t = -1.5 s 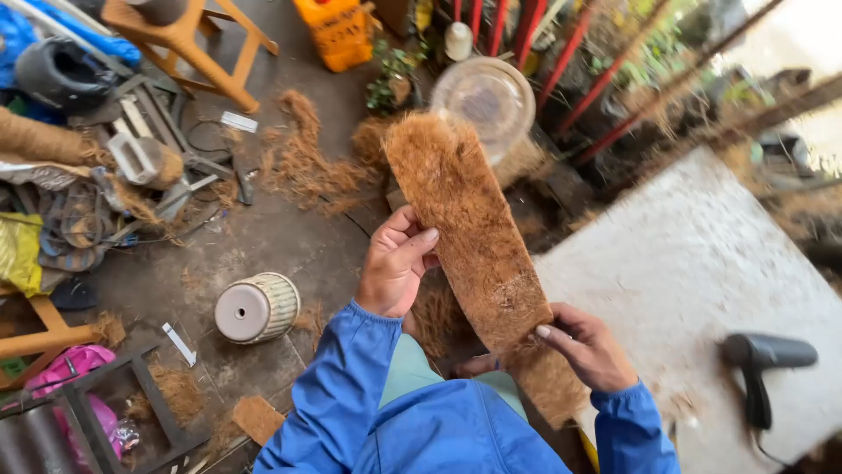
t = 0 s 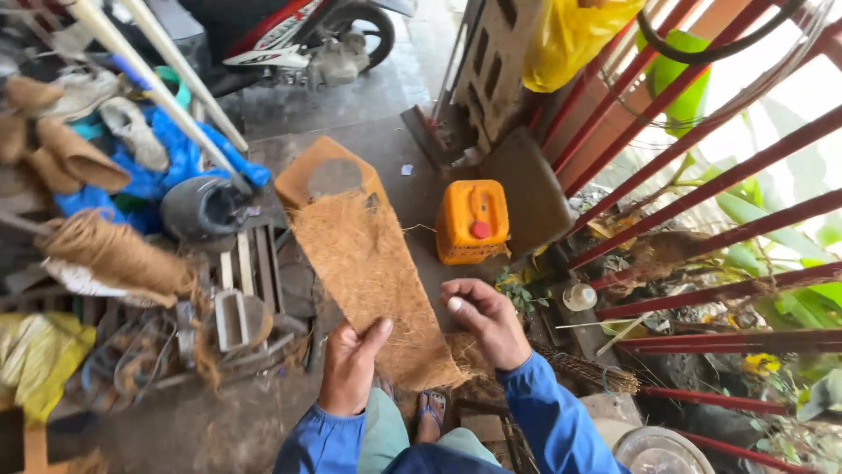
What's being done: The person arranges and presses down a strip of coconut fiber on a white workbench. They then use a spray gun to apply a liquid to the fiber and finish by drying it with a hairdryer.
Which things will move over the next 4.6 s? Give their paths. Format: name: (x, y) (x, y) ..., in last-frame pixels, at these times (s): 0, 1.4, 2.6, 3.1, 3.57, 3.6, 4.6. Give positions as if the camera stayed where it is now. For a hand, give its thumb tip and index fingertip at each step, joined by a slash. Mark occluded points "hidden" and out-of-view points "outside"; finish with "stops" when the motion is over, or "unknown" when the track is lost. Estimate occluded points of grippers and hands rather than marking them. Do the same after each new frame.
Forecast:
long coconut fiber strip: (368, 283) (438, 142) (571, 186) outside outside outside outside
loose tuft of coconut fiber: hidden hidden (596, 395) outside outside outside outside
left hand: (389, 320)/(363, 353) (461, 113)/(441, 123) (587, 181)/(600, 186) outside outside outside outside
right hand: (450, 302)/(445, 291) outside (601, 400)/(606, 394) outside outside outside outside

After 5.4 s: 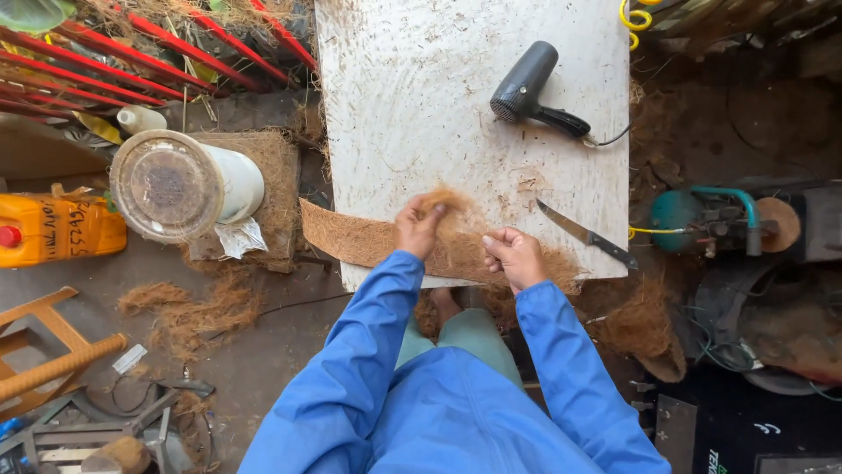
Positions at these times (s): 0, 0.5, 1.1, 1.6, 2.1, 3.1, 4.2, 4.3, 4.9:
loose tuft of coconut fiber: (445, 205) (406, 146) (406, 146) (406, 146) (406, 146) (422, 150) (440, 149) stops
left hand: (443, 208)/(437, 197) (409, 174)/(356, 149) (455, 260)/(448, 254) (456, 258)/(449, 242) (474, 293)/(467, 252) (421, 154)/(413, 149) (396, 251)/(392, 245) (392, 249)/(389, 245) (394, 269)/(391, 260)
right hand: (485, 240)/(486, 239) (513, 264)/(514, 255) (480, 260)/(481, 253) (496, 250)/(495, 247) (510, 252)/(517, 244) (449, 187)/(445, 179) (423, 252)/(426, 244) (424, 253)/(426, 245) (446, 274)/(449, 266)

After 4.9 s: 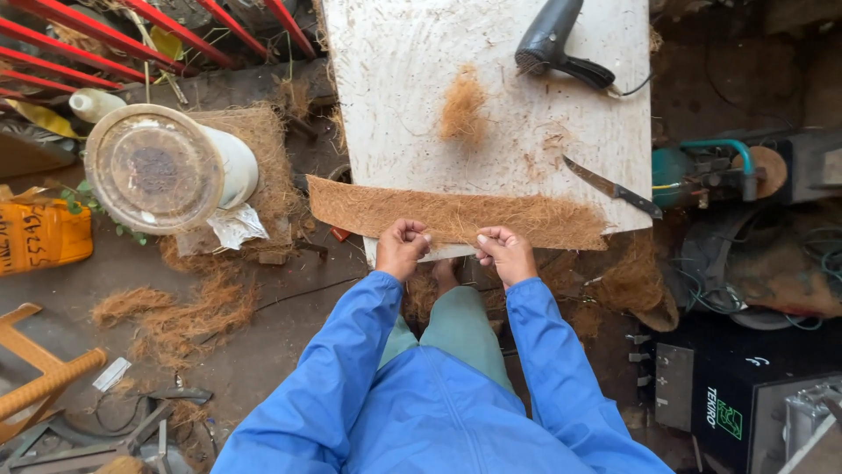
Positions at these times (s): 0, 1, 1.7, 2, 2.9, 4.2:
left hand: (428, 238)/(422, 229) (435, 217)/(423, 207) (416, 225)/(401, 209) (451, 246)/(449, 212) (483, 261)/(500, 230) (506, 246)/(497, 211)
right hand: (480, 239)/(481, 231) (439, 230)/(449, 215) (463, 225)/(470, 213) (467, 224)/(472, 213) (509, 218)/(511, 211) (548, 204)/(549, 192)

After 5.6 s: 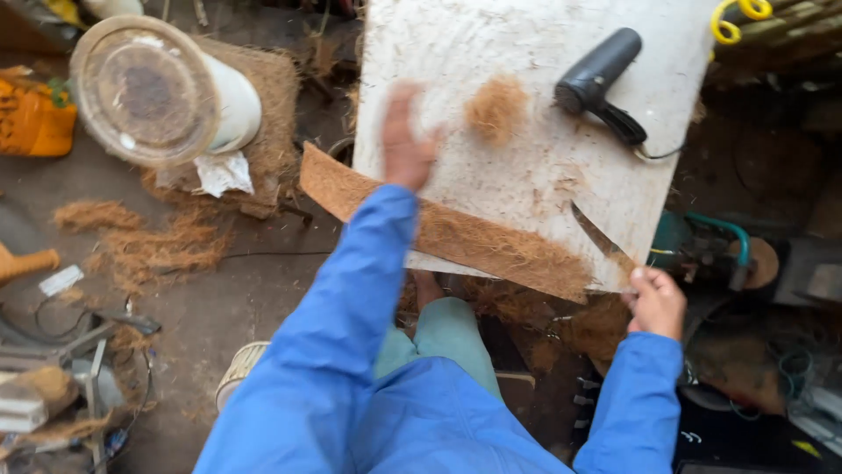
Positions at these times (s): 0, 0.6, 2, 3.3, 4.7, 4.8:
long coconut fiber strip: (443, 234) (461, 236) (500, 233) stops
left hand: (441, 121)/(416, 87) (323, 201)/(315, 195) (466, 244)/(458, 226) (477, 222)/(474, 211) (495, 237)/(477, 204) (492, 234)/(478, 204)
right hand: (635, 270)/(637, 272) (632, 295)/(635, 292) (474, 236)/(474, 232) (482, 236)/(485, 224) (485, 232)/(483, 237) (494, 225)/(483, 229)

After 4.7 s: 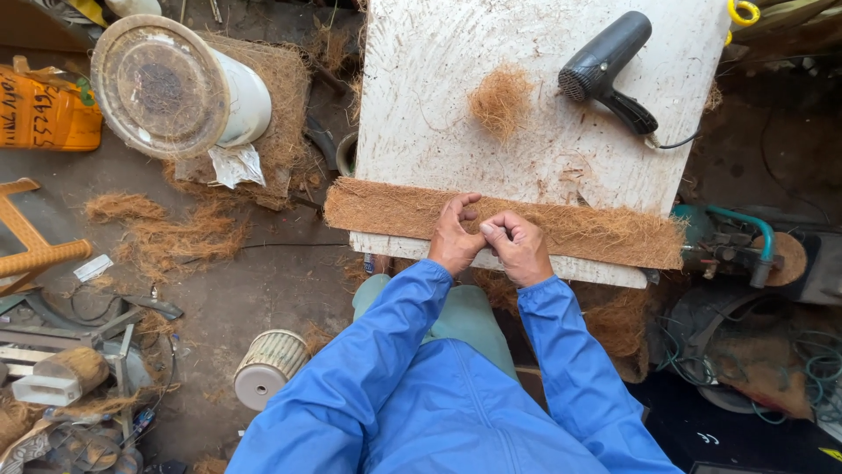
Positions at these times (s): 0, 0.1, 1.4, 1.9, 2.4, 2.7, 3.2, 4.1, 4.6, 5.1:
loose tuft of coconut fiber: (500, 101) (500, 101) (500, 101) (496, 94) (519, 153) (533, 186) (488, 86) (468, 85) stops
left hand: (495, 229)/(479, 196) (493, 226)/(479, 196) (478, 253)/(482, 213) (484, 158)/(491, 112) (505, 174)/(514, 174) (512, 179)/(510, 179) (470, 103)/(479, 82) (414, 256)/(411, 249) (438, 239)/(438, 234) (447, 211)/(440, 184)
right hand: (484, 224)/(482, 229) (493, 216)/(483, 221) (494, 236)/(491, 219) (496, 127)/(509, 72) (517, 187)/(517, 165) (560, 195)/(557, 182) (680, 255)/(689, 245) (429, 252)/(433, 248) (500, 257)/(503, 254) (537, 222)/(540, 215)

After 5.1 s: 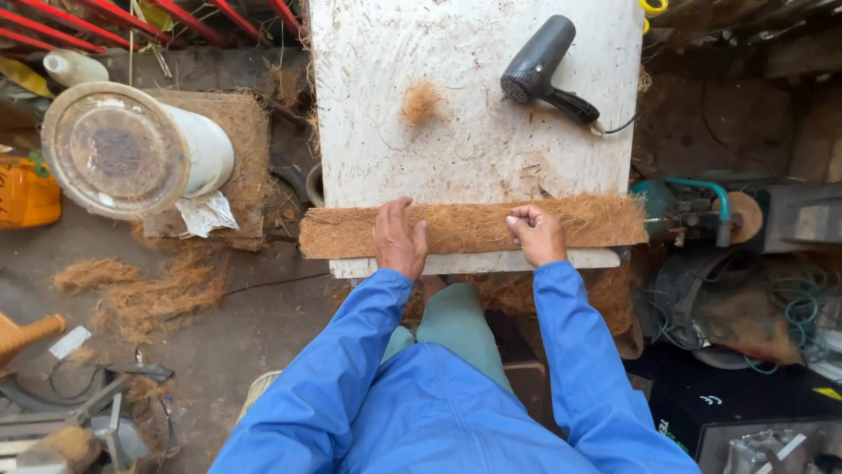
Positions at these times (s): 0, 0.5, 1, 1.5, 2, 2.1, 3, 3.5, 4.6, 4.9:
left hand: (422, 225)/(411, 200) (480, 224)/(477, 203) (490, 246)/(494, 219) (493, 251)/(492, 215) (494, 246)/(487, 208) (493, 245)/(487, 207) (435, 238)/(434, 236) (391, 249)/(387, 242) (444, 255)/(440, 247) (446, 258)/(445, 229)
right hand: (510, 221)/(511, 214) (501, 217)/(501, 213) (507, 218)/(509, 214) (512, 210)/(513, 207) (527, 220)/(528, 217) (529, 220)/(531, 217) (489, 251)/(495, 211) (506, 243)/(507, 228) (482, 251)/(482, 243) (517, 249)/(516, 240)

